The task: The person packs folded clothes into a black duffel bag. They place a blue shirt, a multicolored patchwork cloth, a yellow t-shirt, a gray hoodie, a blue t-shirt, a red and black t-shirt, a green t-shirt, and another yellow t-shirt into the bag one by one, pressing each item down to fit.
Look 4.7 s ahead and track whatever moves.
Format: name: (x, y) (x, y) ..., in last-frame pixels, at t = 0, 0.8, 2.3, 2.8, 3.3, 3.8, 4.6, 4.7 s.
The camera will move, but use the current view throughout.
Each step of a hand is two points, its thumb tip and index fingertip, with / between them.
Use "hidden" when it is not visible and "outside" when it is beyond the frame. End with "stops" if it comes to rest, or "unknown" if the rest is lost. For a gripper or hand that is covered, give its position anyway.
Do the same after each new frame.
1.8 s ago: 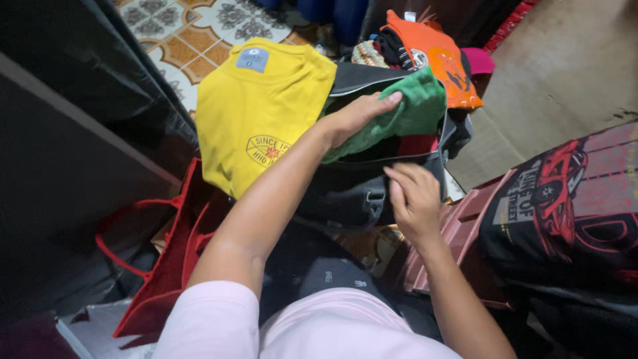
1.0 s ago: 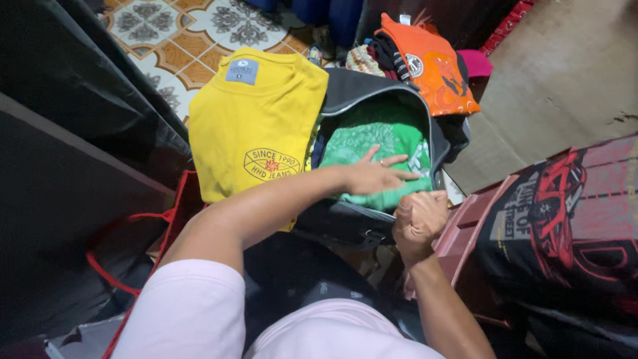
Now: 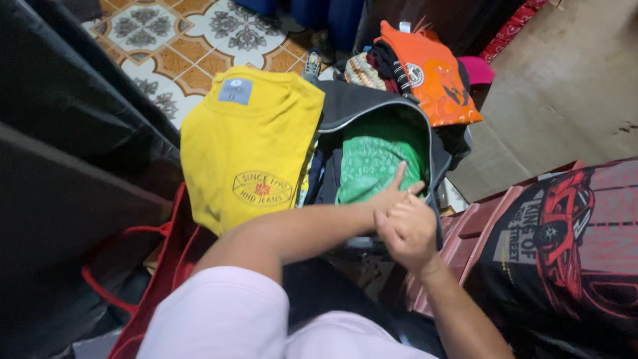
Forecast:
yellow t-shirt with logo: (251, 148) (251, 148) (383, 184) (379, 193) (378, 194) (380, 183) (371, 186) (372, 189)
black duffel bag: (329, 175) (307, 187) (307, 187) (307, 187) (313, 177) (319, 171) (314, 164) (313, 171)
left hand: (410, 228)/(417, 216) (268, 227)/(262, 155) (404, 178)/(402, 134) (396, 186)/(396, 147) (402, 189)/(398, 178) (390, 150)/(392, 125) (399, 160)/(398, 134) (413, 177)/(416, 137)
right hand: (377, 210)/(388, 225) (343, 173)/(342, 162) (440, 122)/(421, 115) (424, 130)/(424, 111) (420, 85)/(430, 81) (411, 99)/(417, 93) (432, 128)/(434, 117) (434, 124)/(432, 118)

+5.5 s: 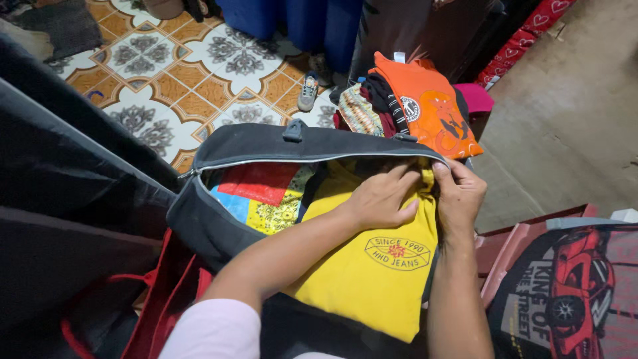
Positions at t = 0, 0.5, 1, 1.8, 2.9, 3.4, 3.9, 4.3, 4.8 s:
yellow t-shirt with logo: (374, 242) (380, 225) (369, 245) outside (358, 341) (364, 289) outside outside (348, 248)
black duffel bag: (304, 229) (307, 225) (302, 223) (319, 239) (310, 258) (319, 252) (324, 245) (312, 254) (323, 233)
left hand: (416, 203)/(416, 182) (419, 192)/(420, 182) (418, 180)/(414, 170) (402, 261)/(407, 257) (383, 295)/(391, 294) (404, 281)/(426, 260) (357, 287)/(376, 263) (259, 259)/(238, 231) (315, 220)/(315, 206)
right hand: (438, 164)/(434, 156) (423, 169)/(423, 162) (442, 197)/(448, 185) (378, 304)/(395, 304) (376, 346)/(389, 353) (387, 309)/(398, 313) (373, 299)/(383, 296) (344, 278)/(356, 272) (341, 225)/(362, 180)

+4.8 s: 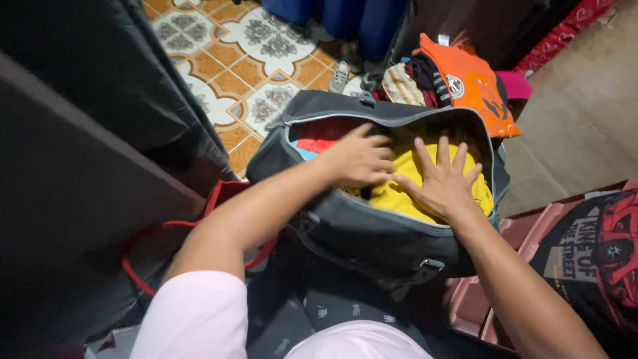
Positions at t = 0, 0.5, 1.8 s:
yellow t-shirt with logo: (431, 182) (442, 180) (442, 198)
black duffel bag: (379, 189) (379, 189) (386, 222)
left hand: (380, 173)/(377, 163) (378, 175)/(374, 171) (385, 229)/(357, 220)
right hand: (401, 181)/(421, 142) (411, 176)/(428, 148) (491, 153)/(514, 140)

